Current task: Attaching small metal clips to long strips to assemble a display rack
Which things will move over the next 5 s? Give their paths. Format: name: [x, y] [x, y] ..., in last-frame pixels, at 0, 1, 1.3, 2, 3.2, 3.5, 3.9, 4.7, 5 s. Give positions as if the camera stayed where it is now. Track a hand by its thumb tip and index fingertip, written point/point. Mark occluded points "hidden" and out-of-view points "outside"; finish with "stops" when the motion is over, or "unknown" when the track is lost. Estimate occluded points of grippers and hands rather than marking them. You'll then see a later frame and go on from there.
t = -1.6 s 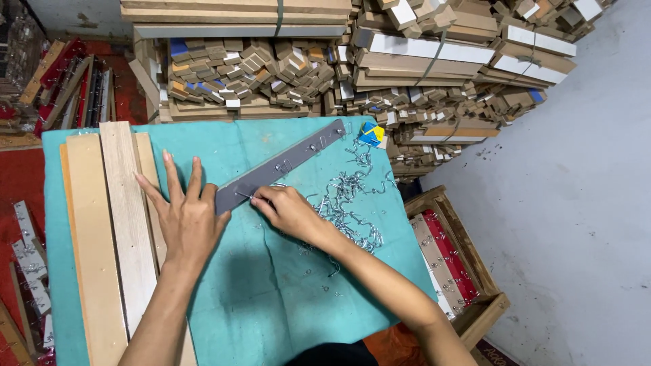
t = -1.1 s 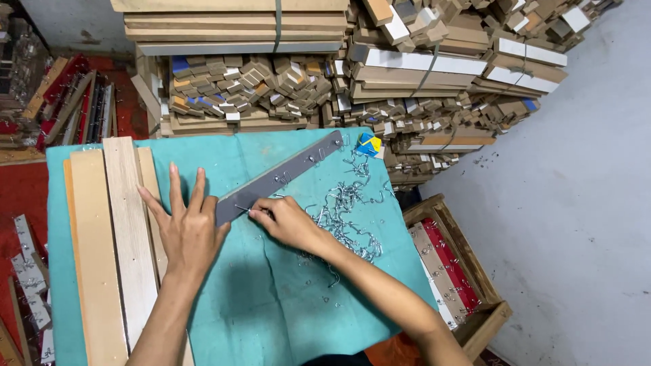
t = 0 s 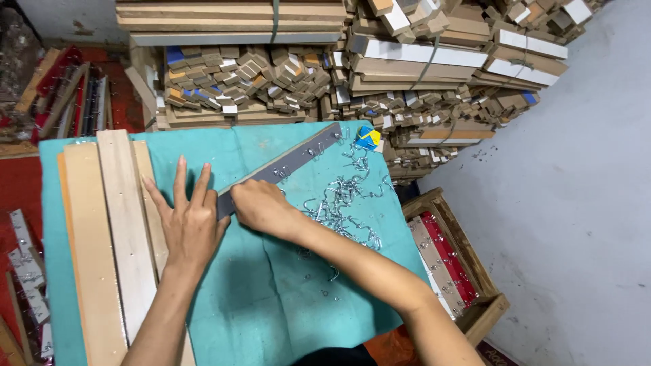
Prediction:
metal screw hook: hidden [282, 190] [280, 189] [254, 217] [211, 220] [205, 225] [199, 234] hidden hidden
left hand: [224, 215]/[215, 197] [237, 219]/[216, 189] [233, 225]/[215, 196] [205, 211]/[185, 217] [196, 217]/[185, 222] stops
right hand: [244, 204]/[247, 207] [291, 193]/[290, 195] [280, 196]/[277, 183] [253, 218]/[248, 197] [217, 233]/[221, 223] [212, 233]/[212, 230] [208, 236]/[213, 242] [200, 238]/[212, 242] [195, 241]/[197, 242]

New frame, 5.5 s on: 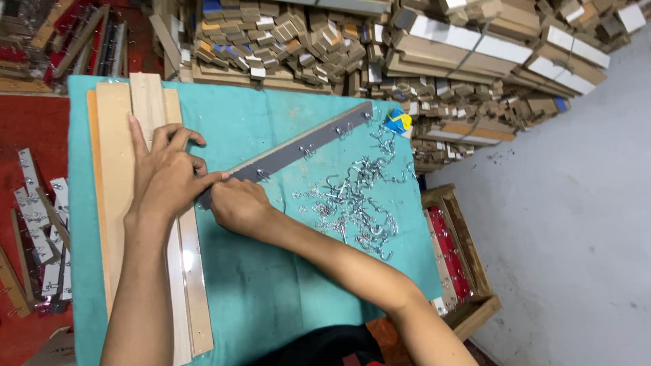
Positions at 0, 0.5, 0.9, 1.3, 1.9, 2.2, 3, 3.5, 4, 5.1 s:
gray-faced wooden strip: [295, 150] [295, 149] [297, 149] [298, 152] [302, 147] [299, 149] [207, 148] [201, 156] [205, 155] [200, 160]
metal screw hook: [262, 175] [262, 175] [264, 165] [164, 187] stops
left hand: [226, 177]/[207, 182] [225, 176]/[209, 180] [227, 175]/[210, 180] [227, 169]/[213, 172] [294, 166]/[280, 141] [285, 171]/[274, 147] [198, 168]/[205, 133] [200, 192]/[187, 144] [271, 165]/[243, 123] [291, 189]/[278, 155]
right hand: [217, 198]/[224, 205] [224, 191]/[243, 189] [259, 171]/[275, 177] [288, 157]/[299, 154] [306, 146]/[312, 149] [309, 146]/[313, 150] [335, 154]/[354, 109] [329, 182]/[323, 148] [329, 160]/[313, 156] [317, 191]/[319, 154]

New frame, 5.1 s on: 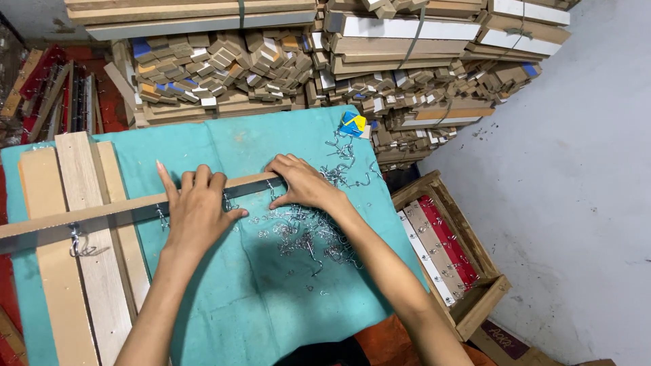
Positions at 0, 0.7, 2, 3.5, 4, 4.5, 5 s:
small metal screw eye: hidden hidden hidden [257, 192] [252, 180] [244, 177] [246, 176]
right hand: [271, 213]/[267, 175] [275, 204]/[270, 163] [276, 208]/[272, 206] [258, 191]/[256, 181] [253, 183]/[252, 176] [247, 176]/[242, 172] [248, 176]/[245, 169]

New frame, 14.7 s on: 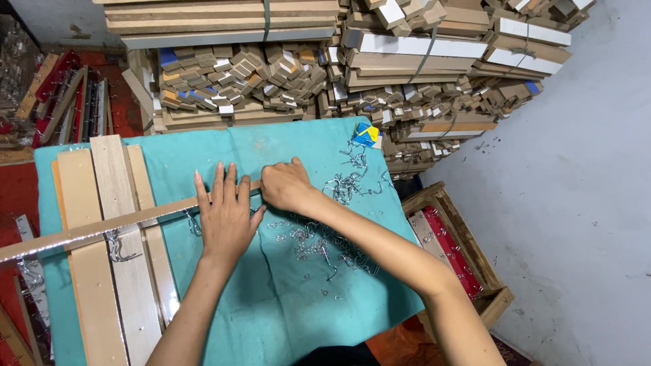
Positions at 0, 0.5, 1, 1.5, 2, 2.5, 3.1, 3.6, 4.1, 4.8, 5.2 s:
gray-faced wooden strip: [158, 212] [159, 212] [158, 212] [159, 212] [159, 214] [160, 212] [163, 212] [161, 212] [160, 214] [165, 215] [205, 201]
left hand: [263, 207]/[247, 178] [265, 206]/[247, 179] [264, 206]/[246, 179] [265, 206]/[247, 178] [265, 206]/[247, 179] [265, 206]/[248, 179] [264, 209]/[246, 179] [265, 207]/[247, 180] [265, 208]/[247, 181] [260, 216]/[251, 181] [255, 197]/[245, 174]
right hand: [265, 183]/[272, 190] [265, 185]/[267, 183] [266, 182]/[270, 182] [269, 192]/[269, 181] [265, 191]/[269, 185] [263, 181]/[265, 181] [267, 182]/[266, 183] [263, 181]/[270, 181] [267, 181]/[274, 190] [266, 182]/[260, 189] [299, 164]/[297, 171]

